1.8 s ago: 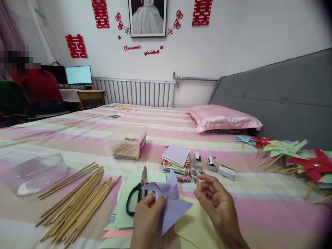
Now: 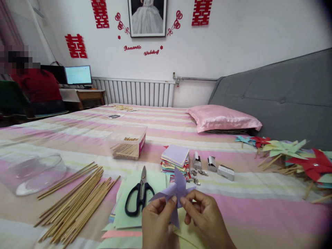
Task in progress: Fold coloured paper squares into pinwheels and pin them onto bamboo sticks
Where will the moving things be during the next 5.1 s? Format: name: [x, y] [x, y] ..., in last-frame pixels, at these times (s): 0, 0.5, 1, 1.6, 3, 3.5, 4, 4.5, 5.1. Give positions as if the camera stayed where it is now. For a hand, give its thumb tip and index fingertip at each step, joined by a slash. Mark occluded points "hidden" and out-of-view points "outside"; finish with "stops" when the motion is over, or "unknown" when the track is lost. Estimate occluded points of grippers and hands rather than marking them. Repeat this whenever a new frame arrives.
left hand: [180, 196]/[179, 200] [184, 197]/[181, 202] [185, 198]/[185, 202] [185, 199]/[184, 202] [178, 196]/[173, 207] [181, 197]/[179, 206] [173, 197]/[172, 205] [175, 196]/[174, 204] [177, 197]/[175, 207]
right hand: [180, 199]/[184, 208] [179, 199]/[184, 209] [181, 198]/[184, 209] [180, 199]/[185, 209] [179, 206]/[177, 199] [181, 203]/[178, 198] [203, 181]/[199, 174] [202, 187]/[196, 186] [205, 186]/[199, 187]

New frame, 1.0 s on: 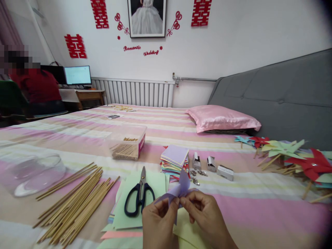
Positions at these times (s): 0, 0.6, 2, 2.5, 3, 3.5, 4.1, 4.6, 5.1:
purple paper pinwheel: [179, 194] [179, 194] [173, 196] [173, 196] [170, 196] [172, 197] stops
left hand: [184, 199]/[184, 202] [184, 199]/[183, 203] [177, 196]/[172, 208] [180, 198]/[178, 206] [172, 197]/[171, 205] [174, 197]/[173, 204] [176, 198]/[174, 207] [176, 198]/[174, 206] [175, 197]/[174, 204]
right hand: [180, 198]/[183, 209] [179, 199]/[185, 210] [178, 207]/[176, 199] [180, 204]/[177, 198] [203, 181]/[198, 175] [202, 187]/[196, 186] [204, 186]/[198, 187] [201, 186]/[196, 188] [202, 189]/[196, 188]

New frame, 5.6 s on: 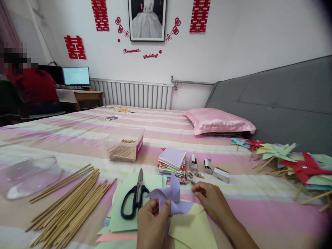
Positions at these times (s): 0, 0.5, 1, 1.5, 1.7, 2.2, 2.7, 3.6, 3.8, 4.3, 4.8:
purple paper pinwheel: [171, 199] [170, 198] [170, 198] [173, 198] [175, 198] [176, 199] [176, 199] [179, 200] stops
silver thumbtack: [195, 192] [196, 192] hidden hidden hidden [178, 206] [178, 204] hidden hidden hidden hidden
left hand: [172, 199]/[170, 210] [173, 200]/[170, 208] [173, 199]/[170, 208] [176, 202]/[172, 212] [178, 204]/[175, 213] [180, 202]/[179, 213] [181, 204]/[179, 215] [177, 204]/[180, 214] [176, 205]/[179, 216] [177, 206]/[178, 218] [176, 207]/[178, 219]
right hand: [199, 193]/[193, 193] [200, 193]/[193, 190] [198, 191]/[195, 194] [178, 212]/[178, 216] [176, 208]/[175, 210] [178, 205]/[178, 209] [179, 204]/[180, 211] [180, 203]/[173, 194] stops

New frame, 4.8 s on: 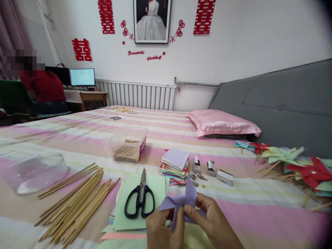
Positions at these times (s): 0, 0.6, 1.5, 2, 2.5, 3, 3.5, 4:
purple paper pinwheel: [183, 203] [181, 203] [181, 203] [187, 203] [186, 202] [186, 203] [193, 218] [186, 227]
bamboo stick: [99, 207] [99, 207] [99, 207] [99, 207] [99, 205] [100, 204] [139, 192] [154, 216]
left hand: [180, 208]/[181, 220] [180, 208]/[181, 219] [183, 206]/[179, 214] [180, 209]/[180, 207] unknown
right hand: [184, 205]/[176, 195] [184, 205]/[175, 194] [189, 199]/[178, 200] [188, 202]/[181, 196] [188, 200]/[183, 196] [187, 201]/[183, 196] [194, 219]/[192, 217] [190, 220]/[190, 223]

